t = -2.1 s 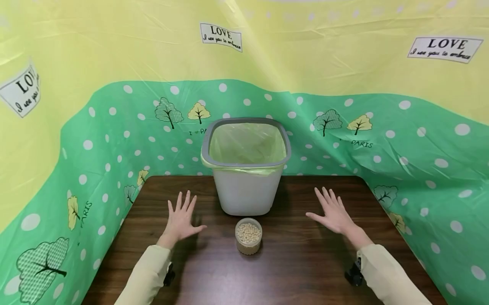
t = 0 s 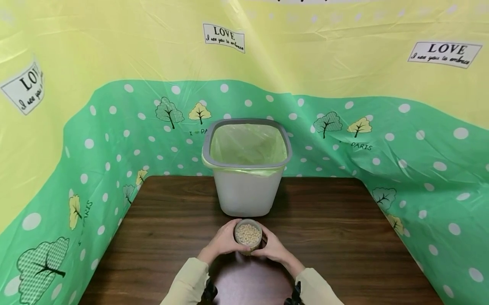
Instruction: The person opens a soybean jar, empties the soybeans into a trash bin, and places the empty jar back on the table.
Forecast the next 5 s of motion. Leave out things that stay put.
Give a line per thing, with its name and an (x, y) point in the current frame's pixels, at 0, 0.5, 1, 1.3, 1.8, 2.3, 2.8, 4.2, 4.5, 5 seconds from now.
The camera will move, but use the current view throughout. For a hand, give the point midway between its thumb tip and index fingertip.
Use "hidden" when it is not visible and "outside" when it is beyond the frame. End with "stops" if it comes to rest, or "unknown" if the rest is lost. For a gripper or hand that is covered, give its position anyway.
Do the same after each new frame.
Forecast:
clear plastic jar: (249, 239) (249, 236) (249, 220) (251, 214) (254, 210) (257, 213) (260, 212) (262, 210) (263, 214) (266, 215)
round translucent lid: (248, 232) (248, 229) (247, 214) (248, 207) (249, 202) (251, 205) (254, 204) (258, 201) (259, 205) (262, 205)
left hand: (254, 235) (255, 232) (252, 217) (252, 211) (251, 203) (255, 207) stops
right hand: (259, 238) (256, 236) (258, 219) (258, 211) (259, 205) (262, 208) (265, 207) (269, 205) (269, 208) (271, 208)

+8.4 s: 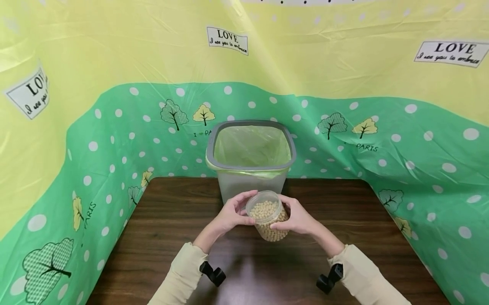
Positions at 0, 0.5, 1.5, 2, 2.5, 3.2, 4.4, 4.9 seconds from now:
clear plastic jar: (268, 218) (271, 215) (268, 216) (274, 215) (280, 216) (282, 218) (293, 211) (305, 197)
round translucent lid: (264, 207) (266, 204) (255, 199) (237, 202) (211, 213) (204, 230) stops
left hand: (264, 205) (264, 205) (257, 203) (238, 205) (214, 216) (207, 231) (204, 224) (215, 168)
right hand: (275, 212) (276, 210) (274, 211) (280, 211) (287, 212) (290, 214) (302, 207) (315, 192)

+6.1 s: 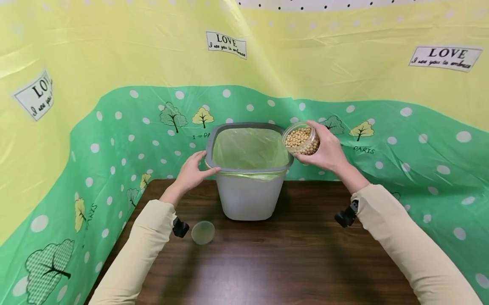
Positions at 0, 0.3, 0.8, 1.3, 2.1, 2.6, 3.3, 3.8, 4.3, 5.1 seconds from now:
clear plastic jar: (302, 141) (300, 137) (294, 137) (292, 136) (289, 134) (289, 131) (287, 133) (286, 133) (284, 132) (282, 131)
right hand: (309, 138) (308, 136) (302, 136) (300, 136) (297, 136) (297, 134) (295, 136) (293, 137) (289, 135) (285, 136)

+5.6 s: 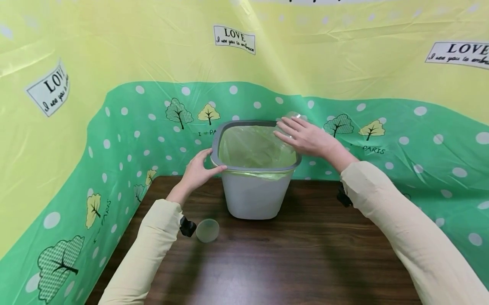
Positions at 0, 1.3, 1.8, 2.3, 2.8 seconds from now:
clear plastic jar: (292, 130) (335, 156) (339, 200) (340, 227) (340, 233)
right hand: (291, 134) (346, 155) (352, 195) (353, 225) (352, 232)

